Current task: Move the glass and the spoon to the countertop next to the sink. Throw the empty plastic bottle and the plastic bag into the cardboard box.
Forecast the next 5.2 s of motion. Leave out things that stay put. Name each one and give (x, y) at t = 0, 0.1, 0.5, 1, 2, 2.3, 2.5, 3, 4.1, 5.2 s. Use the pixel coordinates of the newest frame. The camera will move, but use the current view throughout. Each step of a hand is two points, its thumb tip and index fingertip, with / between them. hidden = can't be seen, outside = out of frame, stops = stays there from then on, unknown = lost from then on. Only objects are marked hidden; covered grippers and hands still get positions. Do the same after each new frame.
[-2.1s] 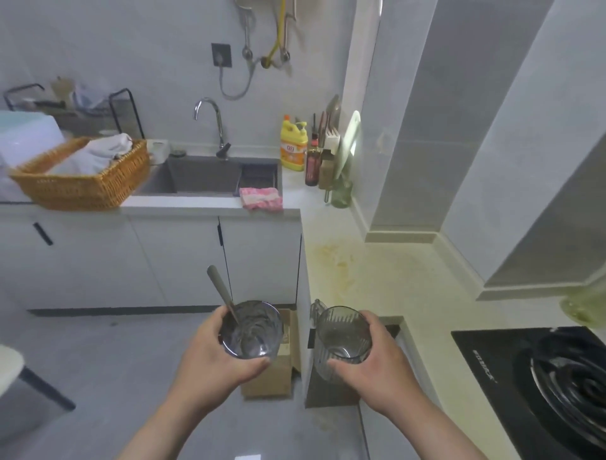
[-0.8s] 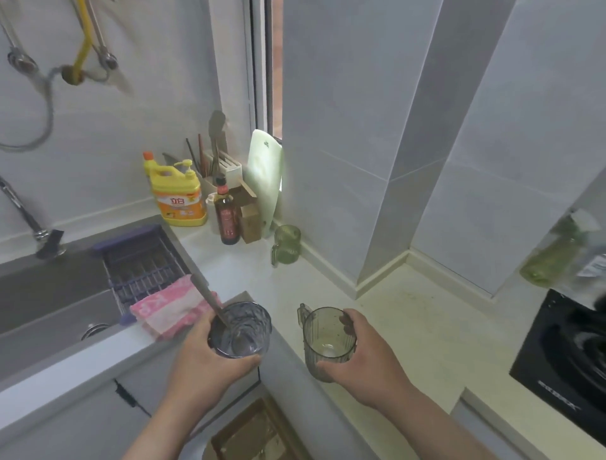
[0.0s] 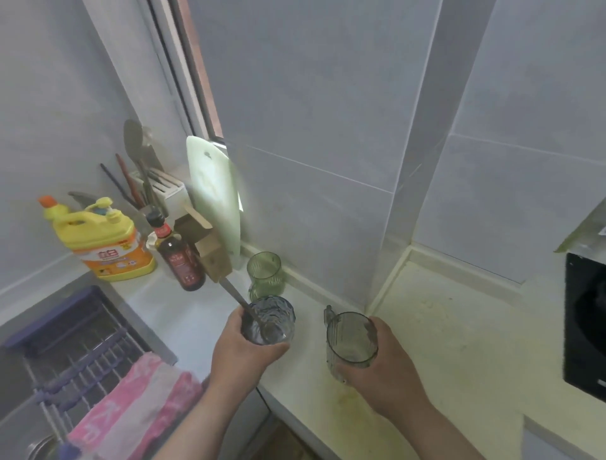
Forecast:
blue-gray glass with a spoon in it: (268, 322) (273, 310) (291, 296) stops
gray ribbed glass mug: (351, 344) (345, 337) (333, 321) (331, 319) stops
left hand: (289, 345)/(262, 307) (291, 330)/(266, 294) (303, 307)/(282, 282) (306, 305)/(287, 282) (301, 314)/(282, 290) (279, 337)/(276, 324) (278, 335)/(281, 328) (356, 426)/(367, 429) unknown
right hand: (331, 364)/(358, 317) (322, 351)/(350, 314) (309, 330)/(335, 306) (307, 327)/(334, 305) (323, 333)/(358, 308) (333, 350)/(350, 325) (353, 368)/(364, 343) outside unknown

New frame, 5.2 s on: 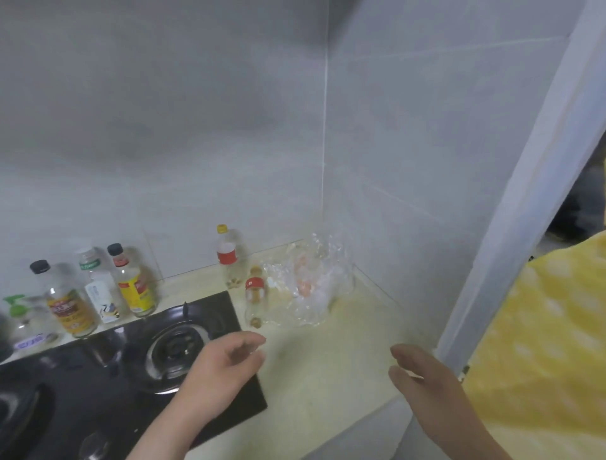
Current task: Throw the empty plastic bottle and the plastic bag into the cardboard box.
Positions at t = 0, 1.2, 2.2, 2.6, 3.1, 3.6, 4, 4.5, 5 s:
empty plastic bottle with red label and yellow cap: (255, 297) (256, 285) (245, 287) (229, 283) (201, 325) outside hidden hidden hidden
clear plastic bag: (294, 302) (291, 302) (289, 295) (284, 289) (269, 316) outside hidden hidden hidden
left hand: (263, 358)/(269, 346) (266, 291)/(255, 285) (253, 294)/(249, 287) (241, 293)/(234, 284) (234, 343)/(215, 326) outside unknown
right hand: (388, 370)/(384, 355) (309, 302)/(305, 271) (307, 282)/(303, 280) (300, 275)/(295, 271) (297, 296)/(290, 290) (217, 441)/(203, 443) unknown

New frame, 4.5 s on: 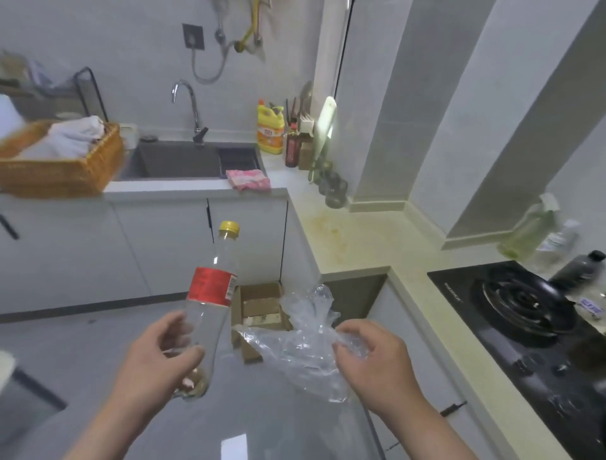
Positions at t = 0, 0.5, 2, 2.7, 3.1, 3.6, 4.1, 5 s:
empty plastic bottle with red label and yellow cap: (207, 308) (207, 256) (237, 304) (250, 317) stops
clear plastic bag: (303, 346) (269, 279) (266, 318) (271, 327) (270, 327) (267, 323) stops
left hand: (205, 354)/(193, 313) (215, 265)/(201, 252) (238, 304)/(234, 300) (254, 315)/(249, 315) (257, 317)/(253, 313) (241, 287)/(241, 283) (213, 239)/(216, 237) (283, 239)/(292, 228)
right hand: (334, 348)/(332, 337) (285, 252)/(284, 240) (263, 296)/(265, 295) (268, 309)/(265, 309) (266, 313)/(270, 310) (254, 292)/(258, 288) (238, 247)/(241, 244) (329, 266)/(339, 255)

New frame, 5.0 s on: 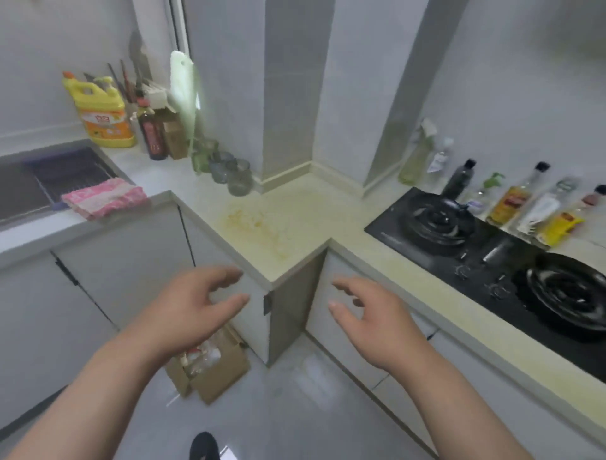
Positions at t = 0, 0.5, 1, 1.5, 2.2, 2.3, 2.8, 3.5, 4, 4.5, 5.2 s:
left hand: (247, 292)/(245, 266) outside outside outside outside outside outside outside outside outside outside
right hand: (329, 299)/(326, 275) outside outside outside outside outside outside outside outside outside outside

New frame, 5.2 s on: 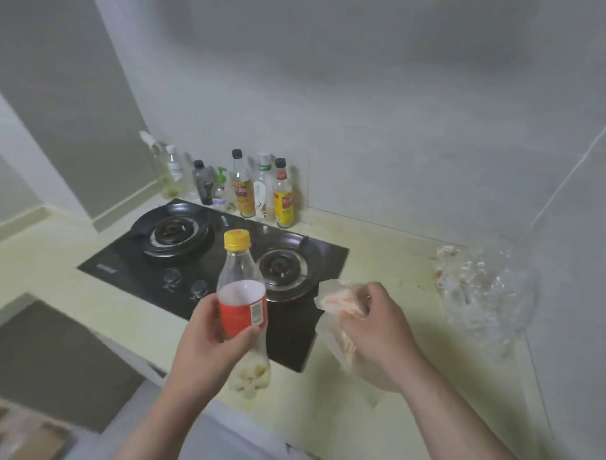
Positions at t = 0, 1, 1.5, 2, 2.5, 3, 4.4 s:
empty plastic bottle with red label and yellow cap: (243, 313) hidden hidden hidden outside outside outside
crumpled plastic bag with orange print: (343, 324) outside outside outside outside outside (6, 444)
right hand: (345, 312)/(352, 303) outside outside outside outside outside outside

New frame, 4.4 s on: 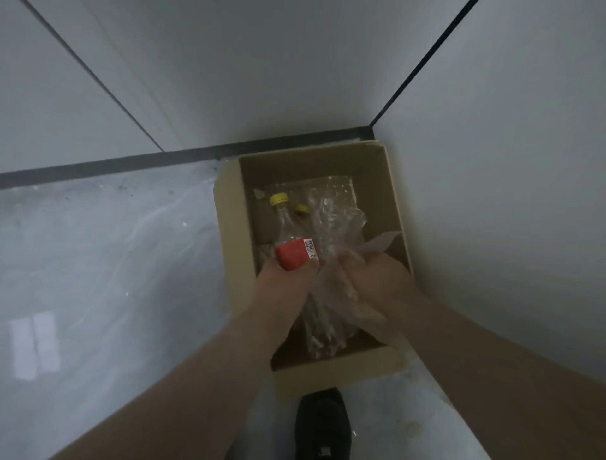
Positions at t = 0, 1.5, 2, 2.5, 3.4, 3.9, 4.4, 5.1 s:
crumpled plastic bag with orange print: (348, 285) (325, 280) (325, 280) (325, 280) hidden hidden hidden hidden

